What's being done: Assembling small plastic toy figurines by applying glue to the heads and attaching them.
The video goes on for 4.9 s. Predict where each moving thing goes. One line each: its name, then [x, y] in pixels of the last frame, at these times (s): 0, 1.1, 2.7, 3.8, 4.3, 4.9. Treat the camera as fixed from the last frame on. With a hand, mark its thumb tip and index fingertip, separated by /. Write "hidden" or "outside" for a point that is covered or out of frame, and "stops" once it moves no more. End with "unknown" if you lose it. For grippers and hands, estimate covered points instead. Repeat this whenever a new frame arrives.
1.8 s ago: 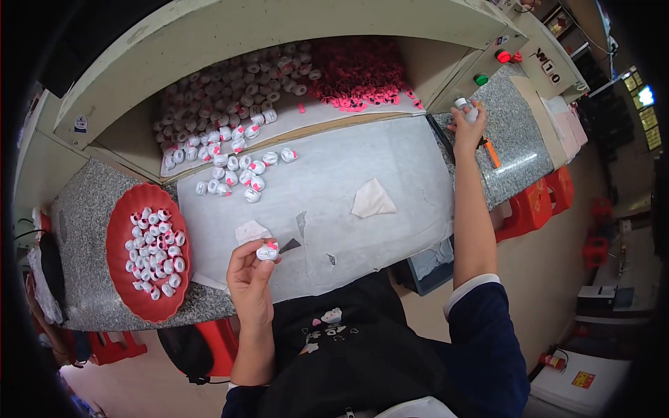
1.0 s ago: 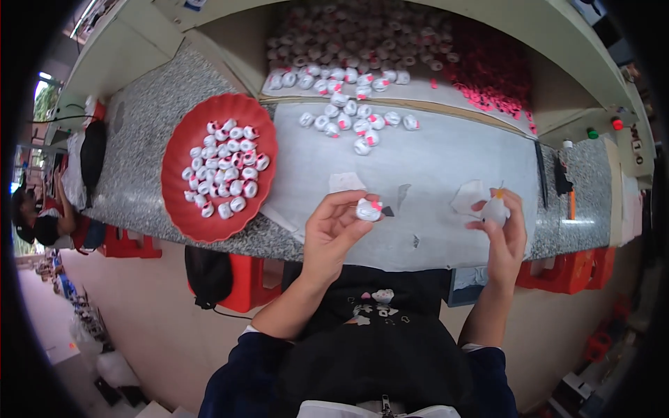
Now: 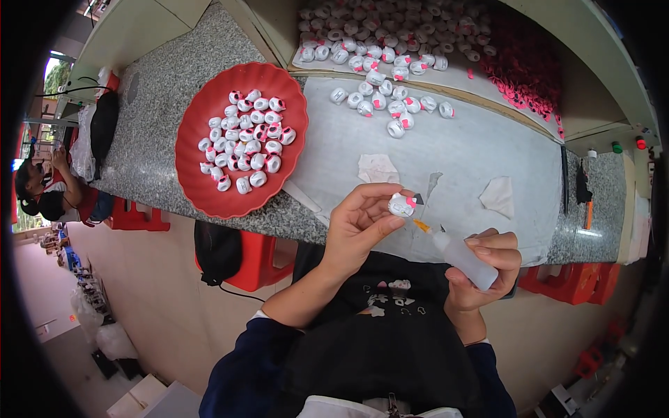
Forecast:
glue bottle with orange nozzle: [466, 260] [460, 266] [484, 83] [457, 226] [450, 234] [456, 236]
white toy head with pink bow: [401, 205] [405, 209] hidden [409, 210] [404, 215] [417, 224]
small pink plastic piece: hidden hidden hidden [410, 219] [410, 226] [410, 233]
left hand: [400, 222]/[396, 187] [402, 225]/[404, 199] unknown
right hand: [439, 282]/[480, 253] [431, 283]/[473, 259] [486, 90]/[485, 73] [420, 224]/[427, 219] [417, 232]/[433, 206] [416, 238]/[421, 213]

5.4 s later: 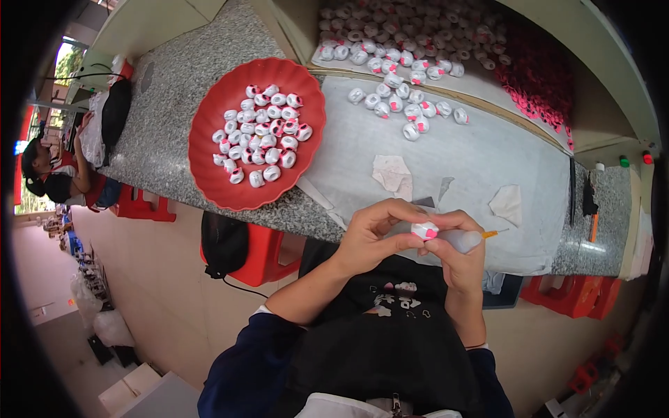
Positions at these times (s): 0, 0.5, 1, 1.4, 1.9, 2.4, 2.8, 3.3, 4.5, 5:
glue bottle with orange nozzle: [463, 240] [439, 219] [496, 234] [520, 230] [482, 278] [478, 280] [480, 279] [475, 280] [506, 87] [497, 111]
white toy head with pink bow: [424, 230] [304, 171] hidden hidden hidden hidden hidden hidden hidden hidden
white toy head with pink bow: [460, 115] [460, 115] [448, 145] [434, 179] [418, 210] [421, 215] [423, 216] [425, 218] [394, 184] [387, 188]
left hand: [418, 244]/[424, 221] [328, 183]/[319, 163] [465, 123]/[471, 110] [437, 194]/[446, 165] [415, 228]/[415, 192] [417, 233]/[420, 197] [419, 235]/[421, 199] [420, 236]/[430, 208] [393, 202]/[391, 165] [384, 205]/[382, 168]
right hand: [429, 240]/[433, 218] [411, 226]/[417, 181] [481, 239]/[496, 206] [512, 242]/[524, 218] [452, 295]/[498, 272] [447, 293]/[492, 275] [451, 292]/[493, 276] [447, 293]/[491, 276] [501, 91]/[501, 77] [494, 114]/[495, 103]

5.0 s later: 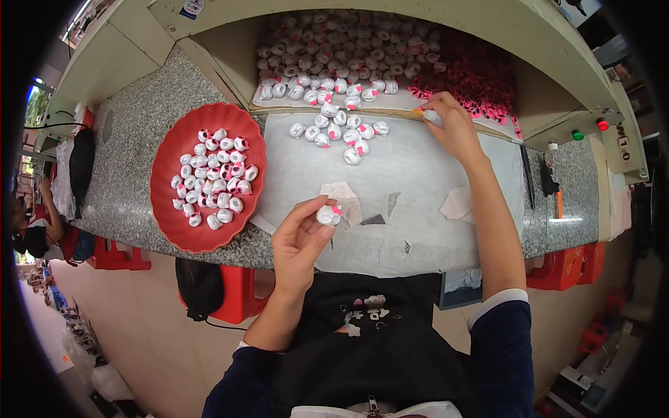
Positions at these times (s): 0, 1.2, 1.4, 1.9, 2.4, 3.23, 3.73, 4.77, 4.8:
glue bottle with orange nozzle: [432, 116] [420, 234] [414, 241] [416, 243] [418, 252] [441, 229] [462, 228] [431, 279] [432, 279]
white toy head with pink bow: [328, 214] [371, 232] [369, 233] [378, 241] [379, 256] hidden hidden hidden hidden
white toy head with pink bow: [382, 129] [382, 129] [382, 129] [382, 129] [382, 129] [376, 171] [372, 203] [362, 232] [362, 232]
small pink plastic piece: hidden [371, 239] [372, 242] [375, 250] [378, 265] hidden hidden hidden hidden
left hand: [329, 230]/[321, 197] [369, 247]/[370, 223] [365, 247]/[363, 225] [368, 253]/[373, 233] [370, 267]/[371, 248] [378, 130]/[386, 117] [376, 215]/[379, 196] [362, 246]/[357, 217] [362, 246]/[357, 217]
right hand: [430, 119]/[429, 109] [381, 240]/[390, 232] [381, 245]/[396, 230] [380, 251]/[382, 227] [384, 264]/[385, 242] [420, 242]/[430, 205] [455, 240]/[464, 215] [401, 298]/[445, 272] [404, 298]/[446, 272]

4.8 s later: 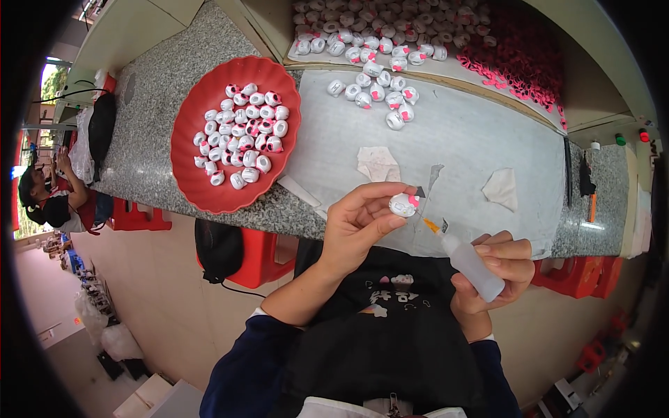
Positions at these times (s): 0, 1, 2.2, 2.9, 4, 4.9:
glue bottle with orange nozzle: [475, 268] [473, 263] [495, 201] [459, 222] [451, 233] [478, 218]
white toy head with pink bow: [403, 205] [409, 205] [398, 191] [413, 211] [414, 232] hidden
small pink plastic piece: hidden hidden [452, 199] [411, 217] [409, 242] hidden
left hand: [401, 221]/[399, 188] [404, 222]/[411, 196] [397, 210]/[392, 171] [406, 226]/[411, 199] [405, 243]/[412, 222] [201, 73]/[191, 62]
right hand: [442, 285]/[490, 262] [442, 278]/[489, 256] [459, 201]/[468, 196] [422, 218]/[434, 213] [420, 241]/[422, 219] [455, 211]/[460, 178]

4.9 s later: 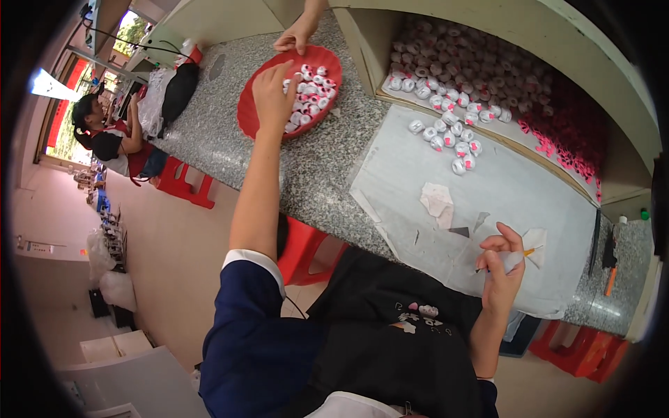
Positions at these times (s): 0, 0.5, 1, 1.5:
glue bottle with orange nozzle: [507, 261] [510, 258] [538, 266] [497, 292]
white toy head with pink bow: [459, 166] [455, 162] [450, 209] [449, 225]
left hand: [298, 77]/[291, 65] [446, 172]/[457, 168] [442, 223]/[444, 207] [442, 239]/[447, 209]
right hand: [489, 251]/[499, 224] [496, 268]/[518, 232] [527, 269]/[546, 257] [468, 300]/[510, 286]

